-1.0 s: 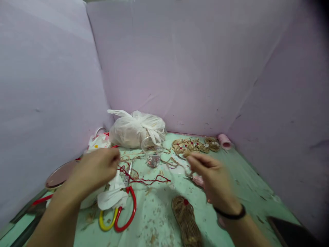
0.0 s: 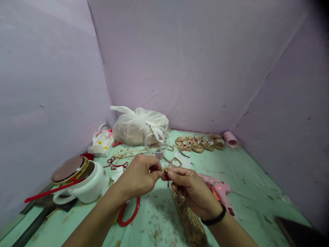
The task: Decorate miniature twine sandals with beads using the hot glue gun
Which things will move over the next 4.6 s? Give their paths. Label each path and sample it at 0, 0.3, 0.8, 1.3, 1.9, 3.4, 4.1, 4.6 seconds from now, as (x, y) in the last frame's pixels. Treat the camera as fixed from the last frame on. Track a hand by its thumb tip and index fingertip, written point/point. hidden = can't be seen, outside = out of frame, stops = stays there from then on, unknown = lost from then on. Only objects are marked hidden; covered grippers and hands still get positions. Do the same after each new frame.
short braided twine piece: (167, 172) (166, 172) (165, 177) (171, 171) (172, 180) (170, 166) (170, 180) (172, 168)
left hand: (159, 173)/(162, 178) (161, 173)/(163, 179) (161, 181)/(160, 189) (170, 167)/(170, 168) (169, 167)/(168, 173) (169, 165)/(167, 171) (167, 178)/(166, 184) (168, 175)/(172, 180)
right hand: (166, 172)/(165, 177) (166, 173)/(165, 179) (163, 181)/(165, 189) (169, 168)/(171, 177) (169, 170)/(166, 171) (170, 169)/(166, 171) (170, 183)/(170, 194) (173, 169)/(172, 174)

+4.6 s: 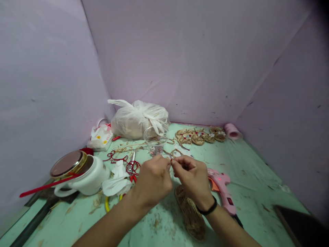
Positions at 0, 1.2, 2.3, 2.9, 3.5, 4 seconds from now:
short braided twine piece: (171, 161) (168, 178) (155, 188) (158, 187) (158, 189) (162, 176)
left hand: (167, 168)/(171, 173) (170, 165)/(168, 167) (150, 182)/(158, 175) (156, 166)/(163, 165) (157, 179)/(161, 181) (156, 182)/(160, 184)
right hand: (172, 162)/(171, 167) (176, 173)/(169, 170) (162, 180)/(159, 179) (160, 180)/(163, 182) (160, 181)/(164, 178) (161, 180)/(165, 178)

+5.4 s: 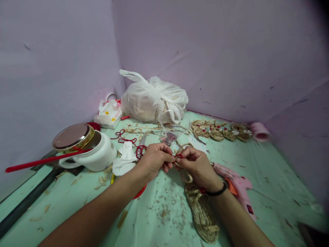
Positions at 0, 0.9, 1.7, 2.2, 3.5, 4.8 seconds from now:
long red string: (139, 149) (139, 148) (141, 148) (141, 149) (142, 151) (167, 168)
short braided twine piece: (184, 174) (183, 172) (180, 164) (173, 164) (172, 162) (182, 170)
left hand: (175, 160)/(173, 156) (173, 159)/(173, 158) (168, 155)/(168, 157) (174, 149)/(168, 159) (173, 146)/(170, 152) (170, 159)/(175, 160)
right hand: (175, 160)/(182, 160) (175, 157)/(180, 159) (181, 154)/(188, 157) (179, 154)/(184, 153) (180, 165)/(184, 173) (176, 173)/(173, 168)

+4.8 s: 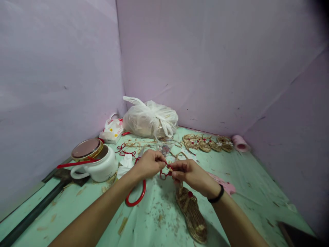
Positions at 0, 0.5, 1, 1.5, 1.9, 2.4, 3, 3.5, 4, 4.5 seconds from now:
red and yellow handled scissors: (135, 191) (135, 191) (135, 191) (135, 191) (135, 191) (135, 191) (135, 191) (135, 191) (141, 176) (139, 172)
long red string: (162, 174) (162, 168) (158, 166) (163, 169) (140, 160) (137, 157) (163, 173) (152, 170) (157, 169) (158, 165)
short braided twine piece: (174, 174) (168, 175) (179, 164) (184, 160) (180, 167) (176, 170) (176, 164) (184, 158) (186, 158) (187, 156)
crumpled white tissue: (126, 165) (126, 165) (126, 165) (126, 165) (126, 165) (126, 165) (126, 165) (134, 151) (129, 134) (129, 134)
left hand: (164, 166)/(168, 166) (167, 160)/(168, 162) (157, 158)/(162, 151) (163, 154)/(161, 152) (174, 165)/(175, 161) (168, 159)/(170, 158) (159, 154)/(157, 164) (126, 154)/(127, 156) (129, 190)/(135, 174) (124, 181)/(131, 166)
right hand: (169, 176)/(167, 173) (163, 172)/(164, 173) (180, 153)/(181, 159) (184, 151)/(186, 156) (181, 154)/(181, 160) (177, 157)/(175, 161) (177, 153)/(178, 159) (188, 147)/(190, 152) stops

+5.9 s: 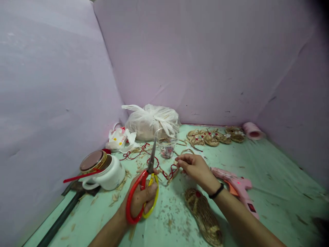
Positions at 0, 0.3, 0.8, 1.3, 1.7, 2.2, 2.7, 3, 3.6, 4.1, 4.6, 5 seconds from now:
red and yellow handled scissors: (147, 184) (149, 190) (149, 197) (152, 196) (149, 195) (149, 193) (154, 202) (139, 186) (115, 179) (146, 207) (153, 207) (152, 203)
long red string: (160, 170) (148, 164) (148, 164) (148, 164) (148, 164) (148, 164) (148, 164) (148, 164) (150, 165) (148, 165) (145, 165) (143, 167)
short braided twine piece: (173, 174) (173, 168) (173, 168) (173, 168) (173, 168) (173, 168) (173, 168) (174, 168) (177, 167) (179, 166) (174, 163) (168, 172)
left hand: (159, 182)/(159, 172) (164, 190)/(166, 188) (155, 182)/(162, 173) (167, 205)/(171, 203) (168, 215)/(175, 191) (157, 200)/(157, 176) (162, 209)/(174, 189) (144, 212)/(156, 166) (133, 175)/(128, 161) (159, 217)/(167, 208) (164, 226)/(176, 212) (167, 217)/(175, 199)
right hand: (176, 162)/(175, 163) (156, 175)/(160, 191) (151, 193)/(155, 211) (153, 195)/(156, 215) (173, 162)/(180, 184) (150, 192)/(154, 211) (177, 167)/(181, 185) (169, 167)/(167, 172) (158, 177)/(156, 178) (173, 156)/(176, 158) (170, 158)/(174, 157) (163, 167)/(168, 164)

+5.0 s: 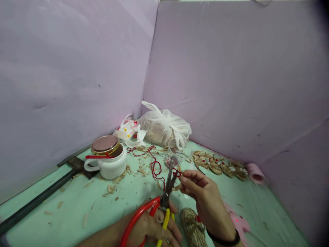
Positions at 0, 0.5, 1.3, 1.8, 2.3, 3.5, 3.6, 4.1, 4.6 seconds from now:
red and yellow handled scissors: (160, 209) (161, 210) (134, 205) (131, 173) (147, 156) (144, 164) stops
long red string: (156, 168) (156, 168) (158, 172) (151, 153) (154, 151) stops
short braided twine piece: (178, 183) (175, 186) (201, 178) (207, 176) (205, 176) (189, 179) (188, 190) (201, 185) hidden
left hand: (171, 230)/(178, 213) (173, 221)/(174, 212) (154, 204)/(153, 208) (141, 166)/(142, 174) (147, 166)/(146, 157) (179, 174)/(183, 176) (175, 195)/(186, 196) (167, 220)/(184, 208) (163, 202)/(171, 194)
right hand: (180, 177)/(183, 175) (175, 182)/(177, 179) (209, 168)/(212, 166) (217, 167)/(218, 164) (212, 168)/(213, 165) (198, 175)/(191, 182) (194, 182)/(182, 197) (209, 156)/(206, 160) (214, 140)/(217, 141)

